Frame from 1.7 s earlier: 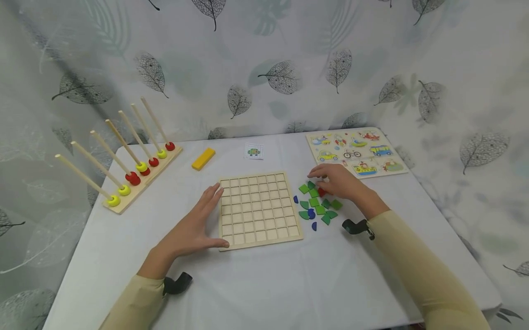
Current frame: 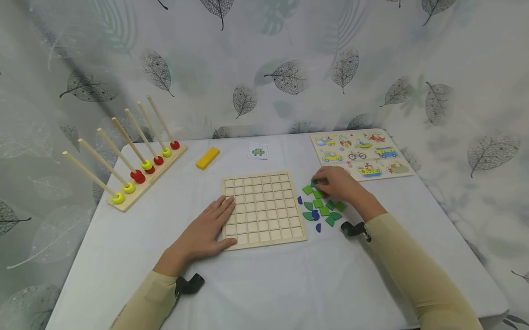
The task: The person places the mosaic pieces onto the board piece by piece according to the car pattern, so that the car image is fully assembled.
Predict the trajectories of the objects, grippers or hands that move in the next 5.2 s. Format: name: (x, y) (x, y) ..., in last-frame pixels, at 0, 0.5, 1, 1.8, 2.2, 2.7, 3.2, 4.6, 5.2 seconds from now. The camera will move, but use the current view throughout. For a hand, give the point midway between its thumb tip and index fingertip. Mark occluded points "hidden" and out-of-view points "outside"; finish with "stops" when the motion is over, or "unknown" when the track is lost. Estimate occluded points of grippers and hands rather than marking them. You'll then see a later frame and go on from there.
dark green quarter-circle tile: (314, 182) (310, 181) (296, 180) (278, 182) (269, 184) (256, 191) (250, 195) stops
right hand: (316, 184) (313, 182) (299, 181) (281, 183) (272, 186) (258, 190) (251, 196) (252, 199) (262, 192)

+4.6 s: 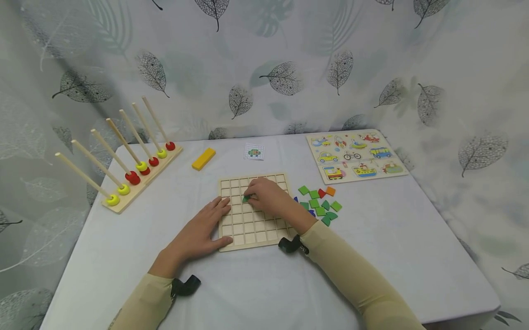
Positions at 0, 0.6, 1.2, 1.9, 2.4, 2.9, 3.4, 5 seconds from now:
light green square tile: (303, 191) (303, 191) (303, 191) (303, 191) (303, 191) (303, 191) (303, 190) (294, 184)
right hand: (248, 200) (258, 192) (287, 183) (304, 182) (306, 184) (306, 185) (305, 190) (296, 186)

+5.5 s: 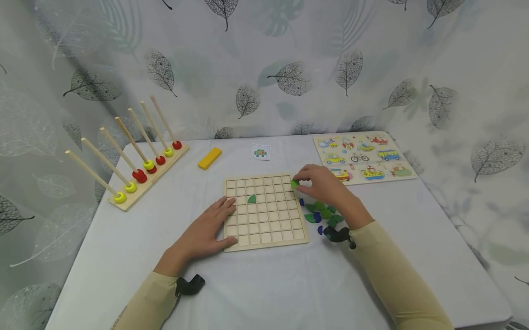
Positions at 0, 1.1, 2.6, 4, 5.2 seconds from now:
light green square tile: (295, 184) (274, 187) (261, 197) stops
right hand: (297, 186) (276, 189) (262, 198) (270, 191) (312, 188)

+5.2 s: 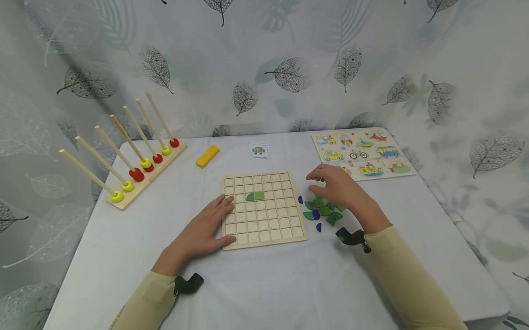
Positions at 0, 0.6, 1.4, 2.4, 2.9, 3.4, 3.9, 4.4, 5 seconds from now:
dark green quarter-circle tile: (331, 205) (331, 205) (331, 204) (331, 201) (329, 195) (318, 190) (306, 189) (296, 188) (285, 187)
right hand: (311, 186) (331, 196) (332, 205) (332, 204) (330, 197) (320, 193) (307, 193) (296, 191) (285, 190)

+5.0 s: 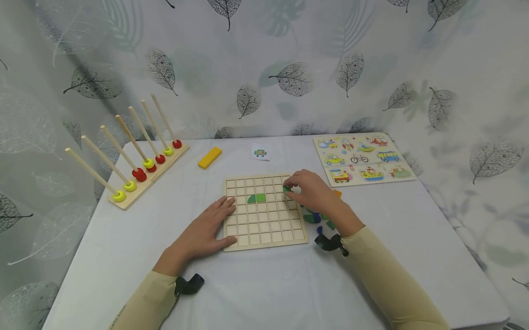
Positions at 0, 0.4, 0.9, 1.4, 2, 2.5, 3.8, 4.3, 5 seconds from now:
dark green quarter-circle tile: (287, 189) (280, 190) (272, 192) (271, 194) stops
right hand: (287, 192) (280, 193) (272, 194) (271, 196) (270, 198) (270, 198) (311, 186) (315, 201) (315, 208)

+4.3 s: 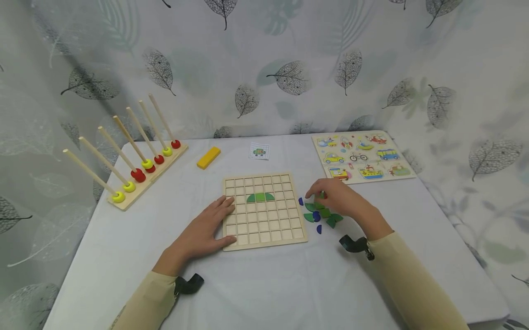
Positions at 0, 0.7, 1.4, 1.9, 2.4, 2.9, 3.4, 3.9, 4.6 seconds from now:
dark green quarter-circle tile: (310, 207) (310, 206) (310, 202) (305, 195) (294, 192) (283, 191) (270, 192) (256, 195) (244, 202)
right hand: (314, 200) (314, 207) (314, 203) (308, 198) (297, 194) (286, 192) (273, 194) (258, 198) (247, 202)

